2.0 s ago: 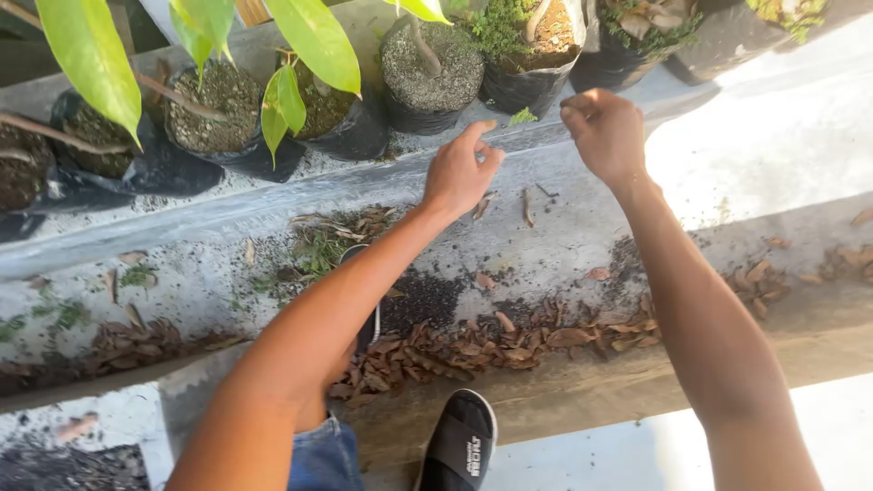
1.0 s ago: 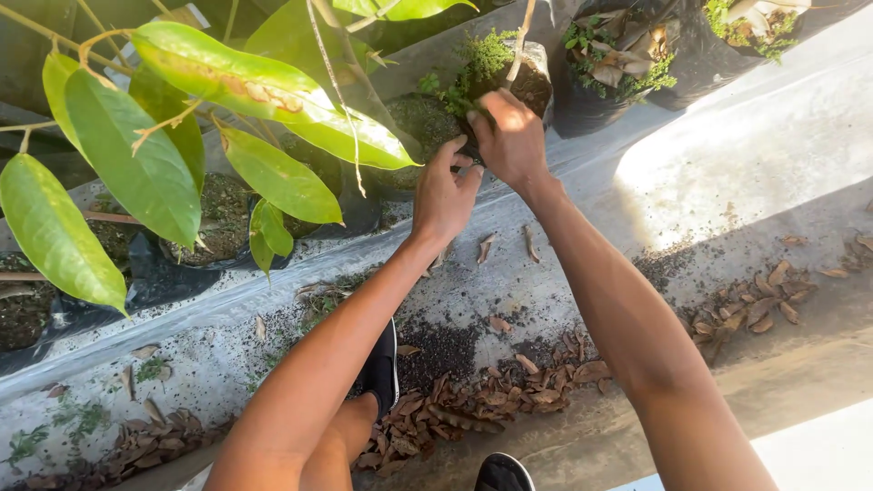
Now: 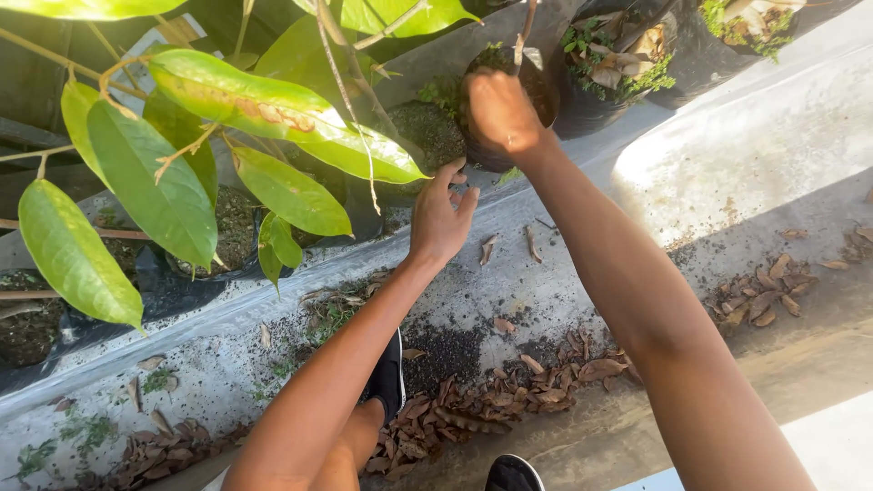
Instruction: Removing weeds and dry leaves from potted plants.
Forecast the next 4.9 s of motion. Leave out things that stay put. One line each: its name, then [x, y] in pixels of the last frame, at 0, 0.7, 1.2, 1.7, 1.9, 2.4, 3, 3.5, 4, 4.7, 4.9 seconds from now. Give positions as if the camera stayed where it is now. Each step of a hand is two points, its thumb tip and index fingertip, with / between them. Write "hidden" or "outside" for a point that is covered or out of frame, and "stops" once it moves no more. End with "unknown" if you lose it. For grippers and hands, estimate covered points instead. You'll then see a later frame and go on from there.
clump of fine green weeds: hidden hidden hidden hidden [475, 117] hidden hidden [481, 113] [472, 107] [458, 98] [451, 96]
left hand: [476, 192]/[460, 159] [470, 212]/[455, 181] [467, 216]/[453, 185] [470, 214]/[455, 182] [470, 212]/[456, 181] [469, 214]/[453, 182] [468, 219]/[452, 185] [468, 219]/[453, 186] [477, 220]/[462, 188] [451, 191]/[436, 162] [447, 200]/[435, 168]
right hand: [473, 98]/[477, 96] [486, 55]/[482, 55] [482, 92]/[478, 91] [467, 114]/[464, 91] [474, 123]/[467, 108] [499, 90]/[501, 87] [486, 58]/[482, 59] [495, 130]/[496, 114] [522, 122]/[521, 104] [465, 122]/[464, 95] [461, 120]/[455, 94]

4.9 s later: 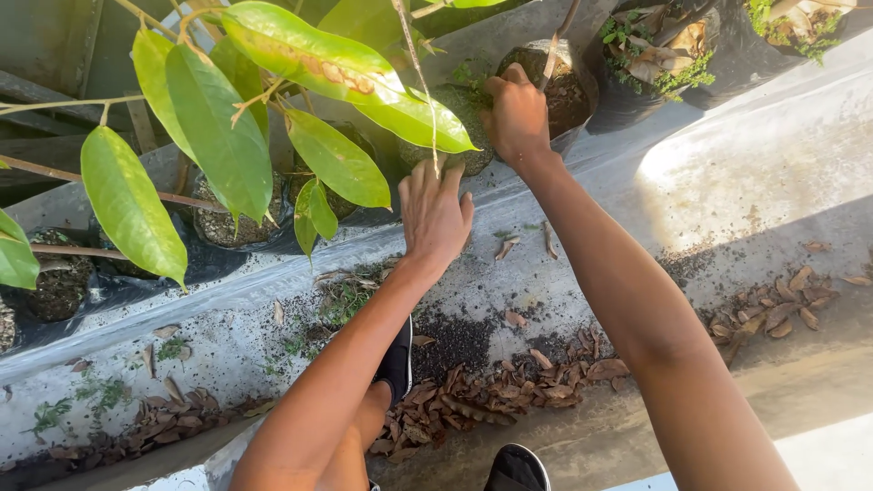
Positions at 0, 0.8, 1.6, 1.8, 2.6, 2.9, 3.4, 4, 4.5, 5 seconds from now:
clump of fine green weeds: [477, 90] [491, 86] [530, 193] [528, 227] stops
bunch of dry tan leaves: [663, 56] [663, 56] [663, 56] [663, 56] [656, 30] [647, 37] [578, 211] [613, 201] stops
left hand: [468, 196]/[457, 162] [470, 208]/[458, 167] [473, 203]/[459, 160] [472, 202]/[460, 159] [471, 204]/[459, 158] [476, 210]/[460, 158] [481, 214]/[464, 153] [483, 198]/[466, 139] [505, 187]/[478, 140] [606, 169]/[577, 129]
right hand: [486, 115]/[482, 88] [489, 108]/[497, 88] [536, 170]/[560, 161] [537, 159]/[553, 164] [610, 60]/[674, 38] [631, 61]/[639, 64] [614, 191]/[640, 153] [633, 57]/[668, 41] [680, 45]/[683, 53] [671, 23]/[658, 11]

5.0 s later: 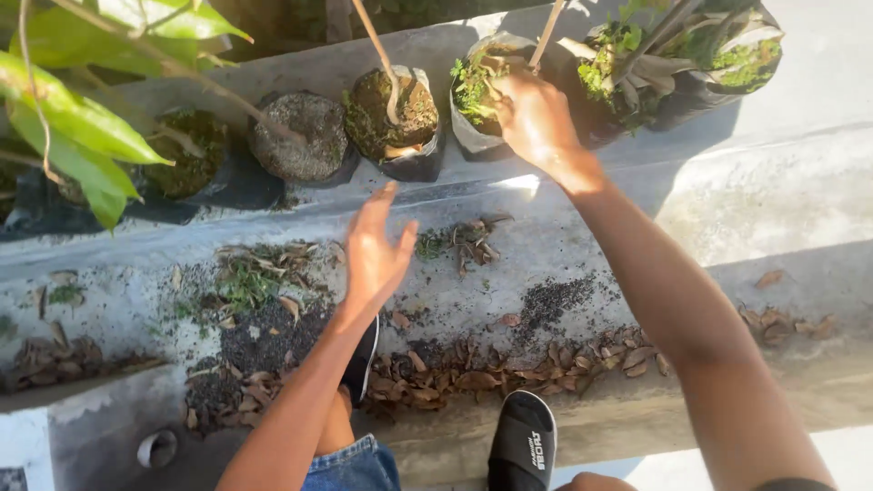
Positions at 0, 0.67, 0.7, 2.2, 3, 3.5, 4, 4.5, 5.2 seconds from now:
small-leaved weed tuft: [475, 87] [513, 98] [516, 98] [484, 236] stops
bunch of long dry leaves: [648, 75] [648, 75] [648, 75] [648, 75] [648, 75] [648, 75] [648, 75] [639, 80] [631, 157]
curled dry leaf: hidden hidden hidden hidden [522, 131] [521, 194] hidden hidden hidden
left hand: [412, 224]/[390, 184] [459, 181]/[449, 138] [466, 173]/[457, 126] [462, 179]/[460, 166] [478, 96]/[499, 58] [473, 112]/[479, 108] [555, 209]/[563, 193] [597, 172]/[601, 137] [583, 146]/[587, 110]
right hand: [498, 107]/[491, 93] [503, 105]/[512, 112] [515, 103]/[524, 109] [466, 111]/[468, 92] [532, 153]/[537, 141] [532, 204]/[527, 203] [599, 100]/[605, 107] [659, 79]/[667, 58] [627, 164]/[629, 151]

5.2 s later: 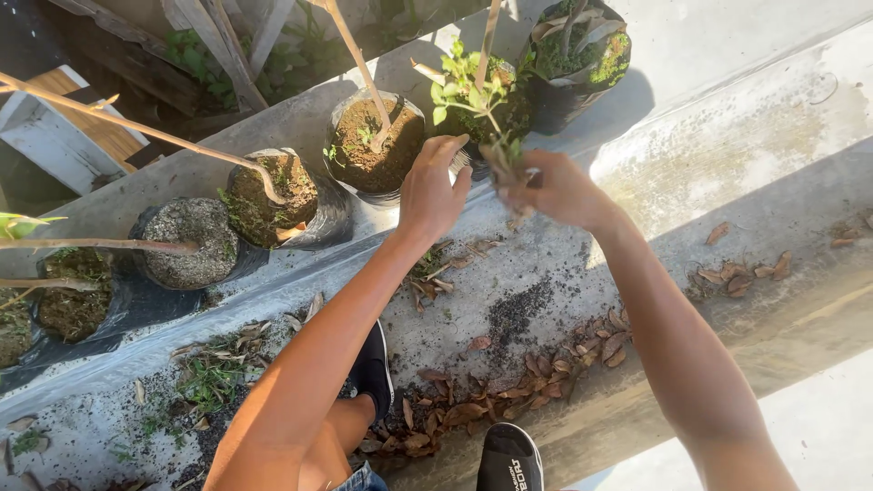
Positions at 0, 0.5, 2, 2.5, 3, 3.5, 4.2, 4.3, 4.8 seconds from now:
bunch of long dry leaves: [509, 175] [513, 215] stops
tall leafy green weed: [467, 85] [467, 85] [474, 108] [459, 131] [496, 263] stops
left hand: [468, 170]/[463, 136] [466, 177]/[481, 141] [459, 120]/[462, 114] [466, 155]/[455, 158] [471, 210]/[468, 176] [474, 179]/[480, 139] [475, 166]/[480, 134] stops
right hand: [507, 181]/[511, 168] [501, 89]/[501, 69] [501, 166]/[505, 155] [525, 79]/[526, 70] [524, 93]/[536, 89] [536, 95]/[533, 113] [551, 112]/[539, 123] [550, 109]/[537, 125] [521, 123]/[530, 121]

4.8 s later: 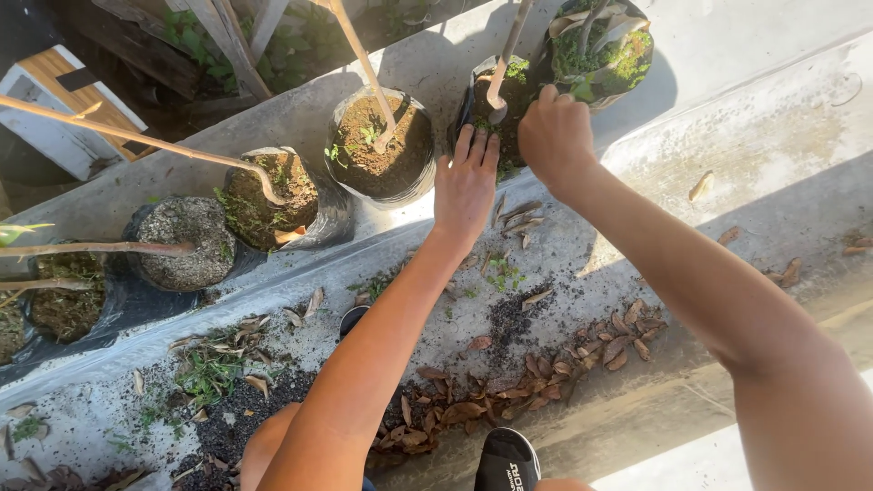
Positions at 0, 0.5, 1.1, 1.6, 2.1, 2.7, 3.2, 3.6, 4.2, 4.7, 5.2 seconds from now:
small green weed sprigs: [516, 70] [516, 70] [516, 70] [529, 77] hidden hidden hidden hidden [555, 168] [484, 265] [484, 265]
left hand: [484, 170]/[492, 135] [484, 170]/[491, 137] [495, 166]/[500, 134] [491, 172]/[498, 135] [487, 169]/[493, 132] [490, 170]/[496, 132] [465, 130]/[463, 125] [477, 116]/[470, 94] [481, 123]/[467, 129] [485, 214]/[469, 217] [487, 223]/[477, 215]
right hand: [534, 124]/[544, 121] [546, 132]/[555, 148] [543, 116]/[556, 121] [539, 61]/[543, 91] [499, 63]/[518, 63] [508, 79]/[504, 68] [502, 151]/[532, 143] [495, 152]/[510, 154] [547, 136]/[541, 152] [573, 90]/[573, 78] [554, 100]/[553, 94]

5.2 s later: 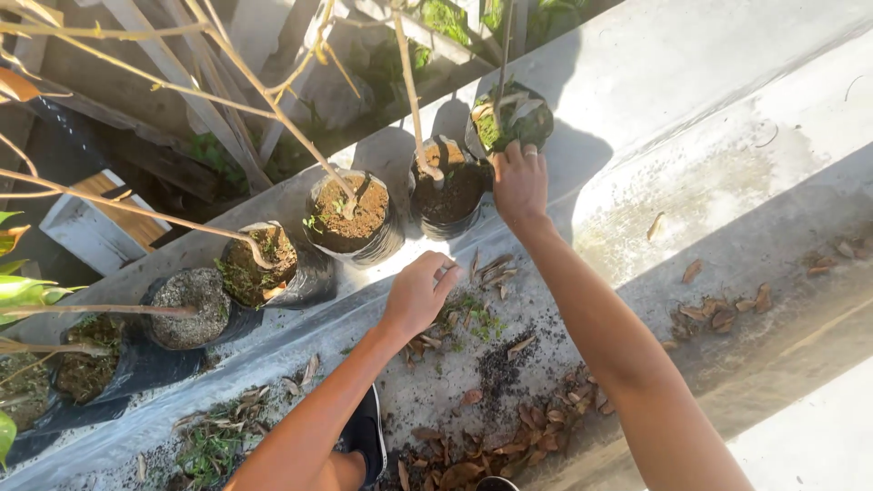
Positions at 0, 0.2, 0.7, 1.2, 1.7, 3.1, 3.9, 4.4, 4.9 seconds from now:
left hand: [460, 273]/[452, 268] [461, 273]/[450, 271] [502, 244]/[486, 242] [412, 376]/[408, 374] [519, 312]/[510, 322] outside [749, 161]/[693, 174] [540, 200]/[510, 189] [541, 199]/[541, 199]
right hand: [504, 168]/[503, 163] [495, 182]/[495, 181] [492, 213]/[499, 217] [553, 258]/[544, 264] outside/[840, 171] outside [643, 82]/[623, 98] [535, 158]/[519, 160] [587, 144]/[548, 144]

